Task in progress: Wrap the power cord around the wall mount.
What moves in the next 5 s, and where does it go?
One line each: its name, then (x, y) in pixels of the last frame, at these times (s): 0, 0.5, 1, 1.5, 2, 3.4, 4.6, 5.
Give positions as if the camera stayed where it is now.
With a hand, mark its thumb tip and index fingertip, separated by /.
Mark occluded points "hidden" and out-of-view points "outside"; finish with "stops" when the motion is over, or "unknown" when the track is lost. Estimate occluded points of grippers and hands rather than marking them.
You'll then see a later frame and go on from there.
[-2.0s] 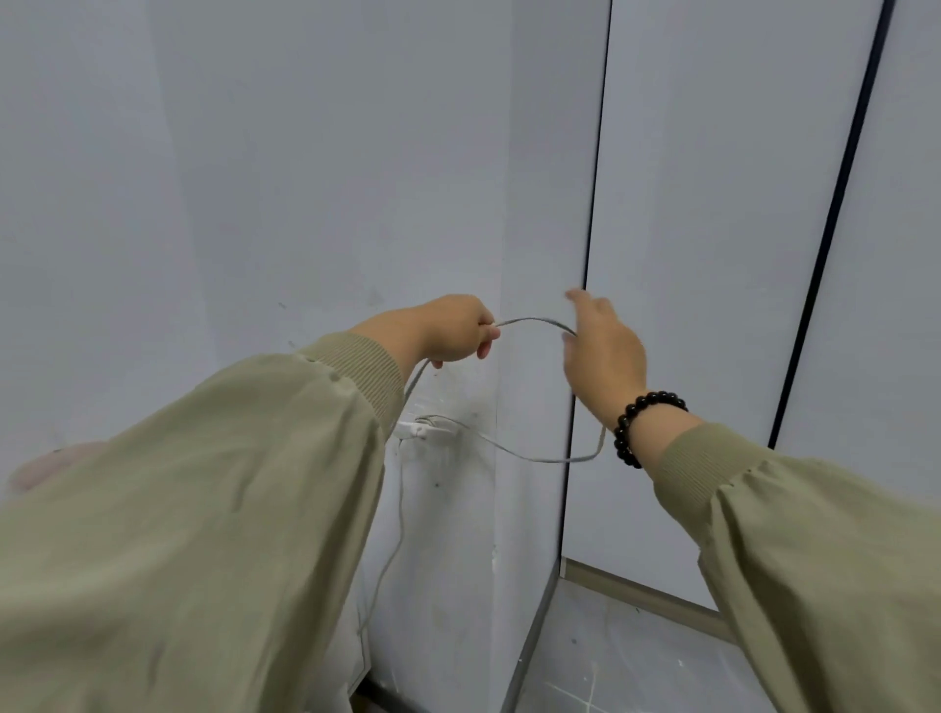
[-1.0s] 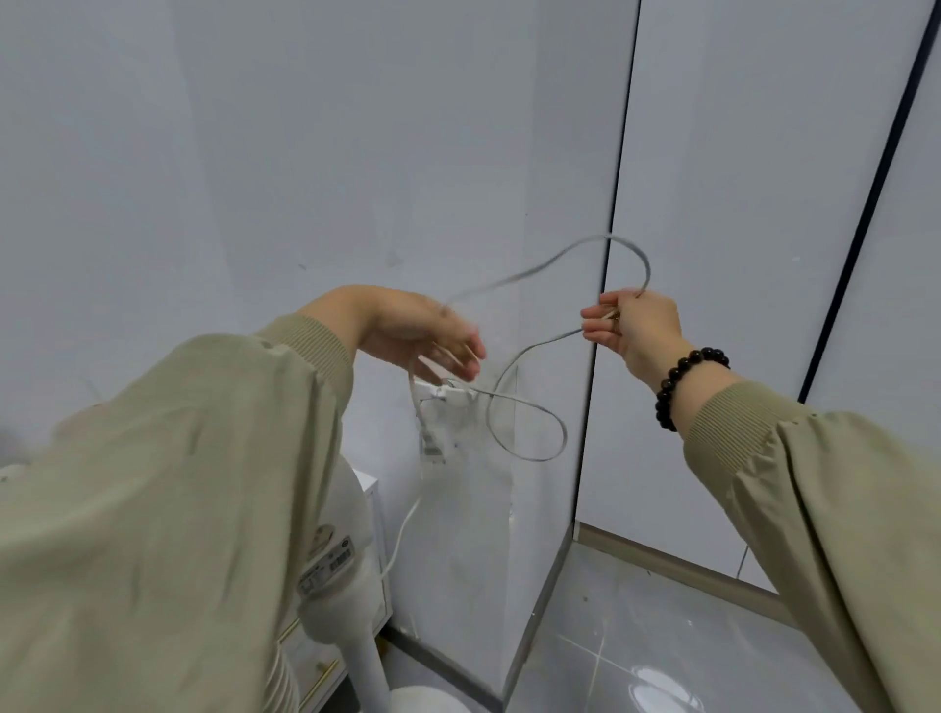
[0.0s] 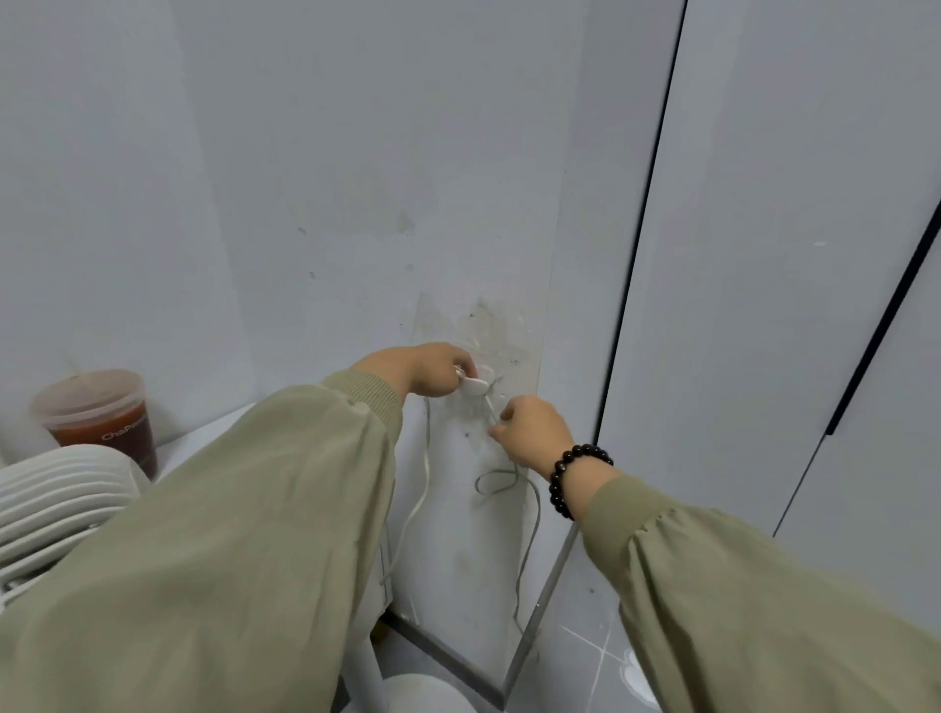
white power cord with plug: (497, 426) (479, 421) (437, 419) (437, 411) (412, 383) (397, 364) (531, 335) (629, 346)
left hand: (441, 375)/(471, 379) (405, 367)/(416, 376) (405, 418)/(414, 411) (402, 422)/(426, 414) (379, 383)/(375, 392) (346, 357)/(354, 376) (444, 349)/(467, 361) (508, 309)/(525, 260)
right hand: (495, 425)/(505, 433) (482, 441)/(478, 453) (467, 424)/(450, 418) (466, 414)/(451, 410) (487, 389)/(493, 415) (436, 339)/(441, 353) (536, 289)/(510, 280) (596, 280)/(583, 267)

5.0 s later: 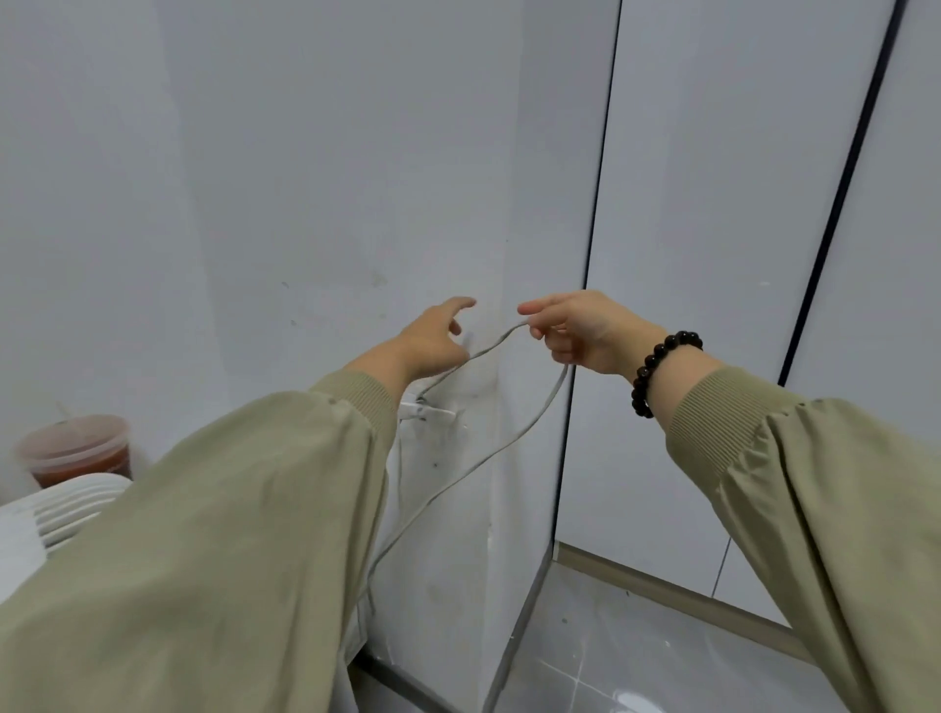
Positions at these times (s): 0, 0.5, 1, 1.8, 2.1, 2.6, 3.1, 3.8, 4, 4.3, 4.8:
white power cord with plug: (559, 379) (611, 300) (636, 328) (601, 409) (581, 434) (498, 441) (492, 447) (442, 460) (397, 464) (396, 443) (386, 377)
left hand: (463, 351)/(477, 311) (521, 329)/(513, 341) (515, 336)/(503, 345) (544, 364)/(532, 376) (529, 382)/(532, 385) (414, 397)/(427, 394) (396, 410)/(435, 413) (383, 410)/(391, 414) (359, 447)/(375, 450) (370, 449)/(381, 459) (376, 374)/(382, 382)
right hand: (531, 328)/(520, 317) (650, 302)/(660, 316) (739, 332)/(731, 344) (676, 388)/(666, 399) (576, 415)/(549, 415) (464, 408)/(468, 418) (454, 364)/(453, 396) (450, 466)/(448, 474) (432, 456)/(421, 455) (429, 443)/(420, 438) (446, 404)/(433, 382)

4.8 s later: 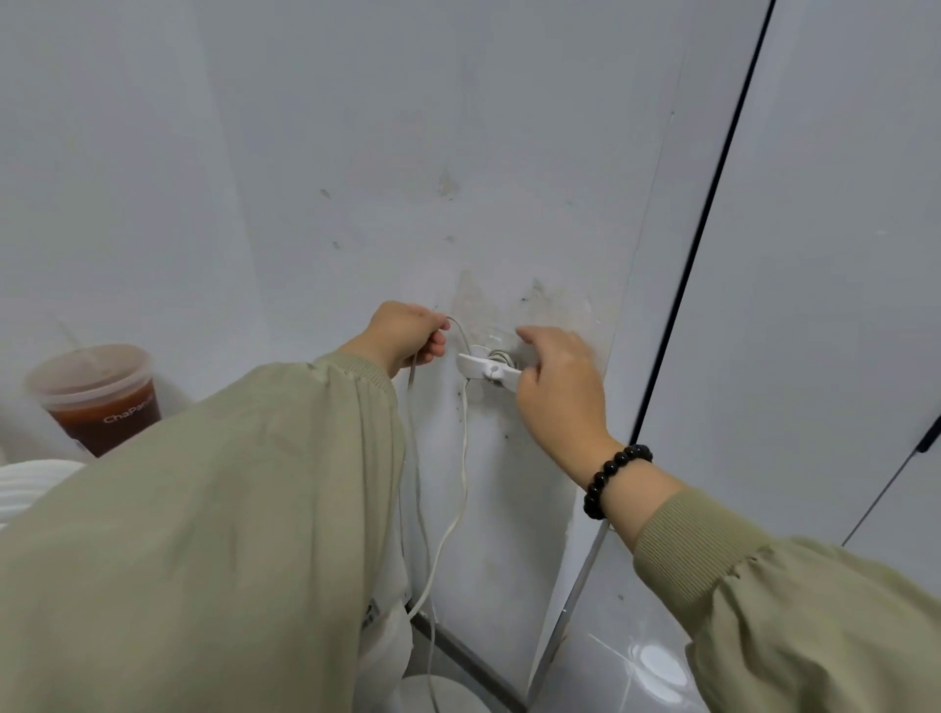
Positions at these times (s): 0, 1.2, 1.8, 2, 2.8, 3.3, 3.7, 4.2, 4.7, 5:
white power cord with plug: (453, 322) (491, 264) (550, 209) (631, 163) (792, 115) (734, 271) (594, 346) (555, 354) (528, 403) (470, 431)
left hand: (439, 317)/(447, 329) (435, 282)/(449, 312) (502, 179)/(502, 235) (509, 177)/(501, 248) (554, 120)/(540, 211) (544, 330)/(582, 305) (503, 381)/(524, 364) (473, 369)/(521, 378) (463, 367)/(496, 372) (421, 408)/(435, 416)
right hand: (536, 367)/(517, 334) (549, 265)/(542, 252) (585, 224)/(584, 236) (700, 195)/(677, 238) (836, 194)/(801, 200) (825, 200)/(777, 223) (634, 362)/(641, 380) (598, 351)/(600, 370) (554, 426)/(539, 432) (514, 426)/(500, 423)

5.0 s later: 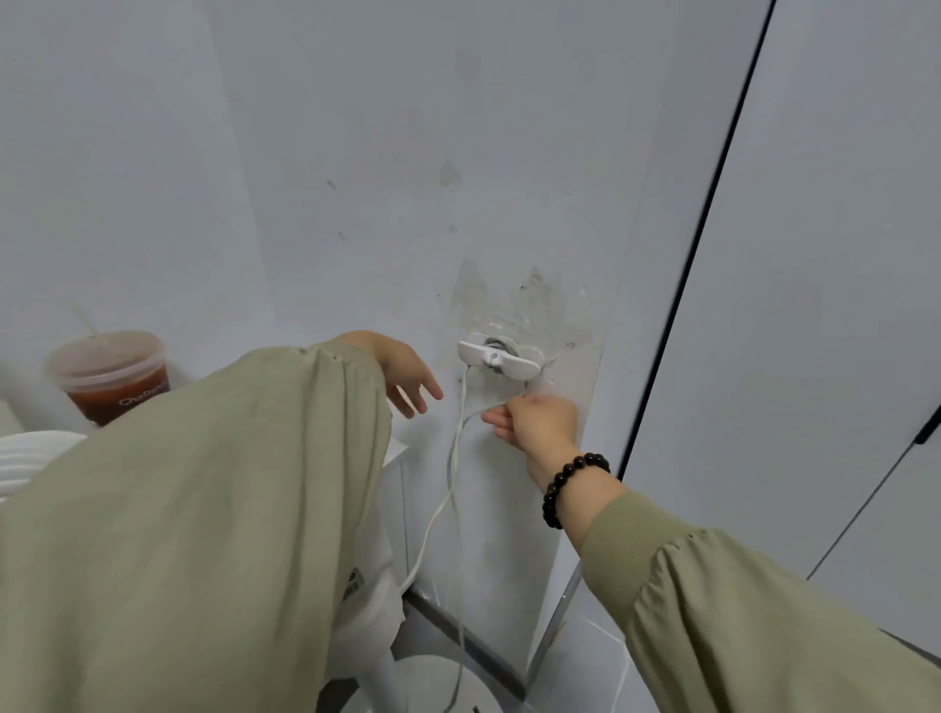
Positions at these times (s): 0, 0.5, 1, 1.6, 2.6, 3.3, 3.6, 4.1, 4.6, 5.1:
white power cord with plug: (470, 416) (462, 365) (470, 319) (466, 296) (547, 286) (618, 245) (666, 220) (594, 322) (533, 330) (514, 347)
left hand: (423, 393)/(437, 402) (440, 367)/(433, 388) (450, 309)/(459, 323) (425, 298)/(437, 310) (447, 252)/(470, 299) (619, 139)/(662, 150) (575, 303)/(598, 270) (521, 313)/(566, 319) (484, 359)/(526, 365) (439, 353)/(461, 356)
right hand: (513, 411)/(499, 408) (552, 386)/(531, 399) (507, 351)/(500, 338) (500, 300)/(495, 303) (585, 190)/(580, 235) (737, 104)/(732, 135) (760, 182)/(720, 146) (618, 324)/(626, 344) (548, 324)/(566, 349) (559, 384)/(547, 400)

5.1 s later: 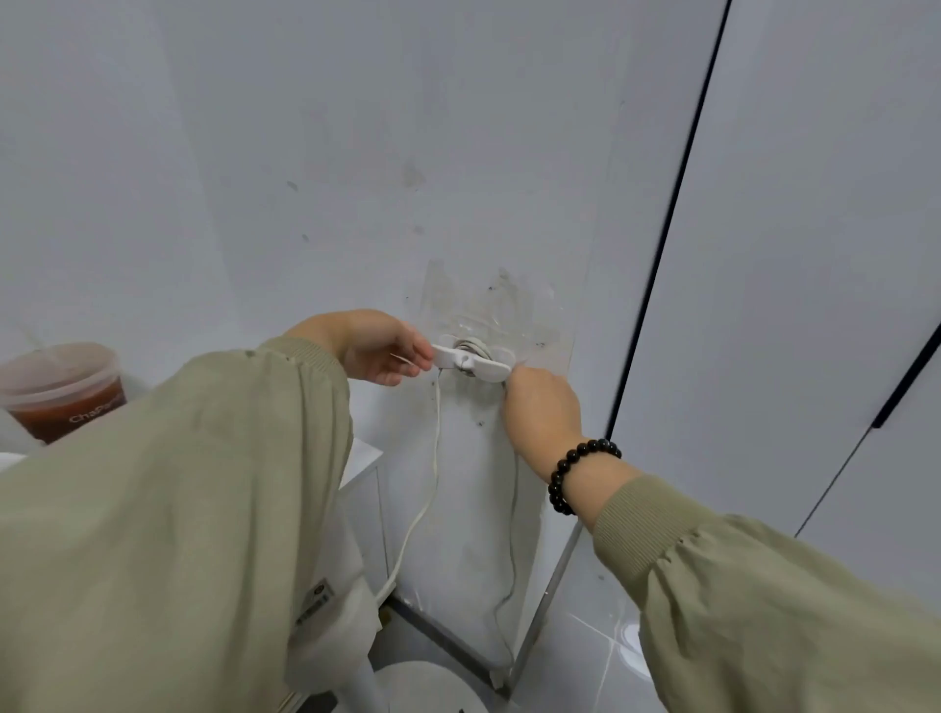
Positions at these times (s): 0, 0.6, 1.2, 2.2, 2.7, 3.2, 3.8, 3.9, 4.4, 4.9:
white power cord with plug: (482, 350) (443, 390) (441, 337) (428, 288) (444, 270) (481, 277) (496, 271) (495, 284) (506, 359) (465, 369)
left hand: (407, 358)/(430, 361) (416, 400)/(420, 414) (432, 325)/(432, 335) (404, 287)/(415, 300) (418, 289)/(415, 307) (396, 294)/(411, 318) (470, 371)/(499, 361) (464, 382)/(498, 360) (439, 386)/(492, 370) (394, 398)/(403, 406)
right hand: (529, 386)/(517, 402) (480, 383)/(470, 389) (489, 369)/(474, 357) (448, 294)/(454, 309) (461, 252)/(481, 290) (527, 135)/(517, 182) (537, 222)/(537, 236) (522, 260)/(524, 273) (559, 366)/(552, 383) (486, 412)/(474, 419)

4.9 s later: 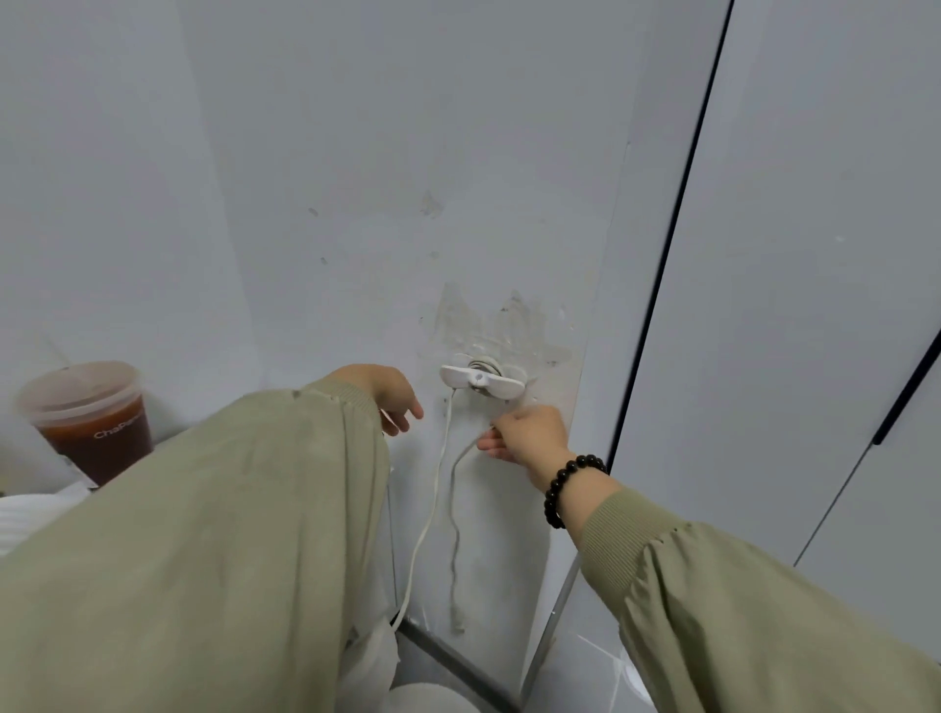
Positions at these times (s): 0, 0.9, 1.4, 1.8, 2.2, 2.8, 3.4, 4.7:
white power cord with plug: (479, 385) (458, 367) (446, 340) (443, 328) (458, 314) (474, 346) (495, 327) (516, 359)
left hand: (411, 413)/(418, 421) (426, 364)/(431, 382) (419, 315)/(433, 316) (399, 326)/(415, 327) (428, 337)/(439, 338) (426, 298)/(444, 331) (463, 343)/(482, 351) (474, 391)/(521, 378)
right hand: (499, 427)/(488, 433) (507, 384)/(491, 364) (452, 347)/(493, 364) (470, 335)/(485, 354) (483, 310)/(487, 309) (499, 281)/(513, 303) (559, 282)/(534, 286) (557, 353)/(560, 370)

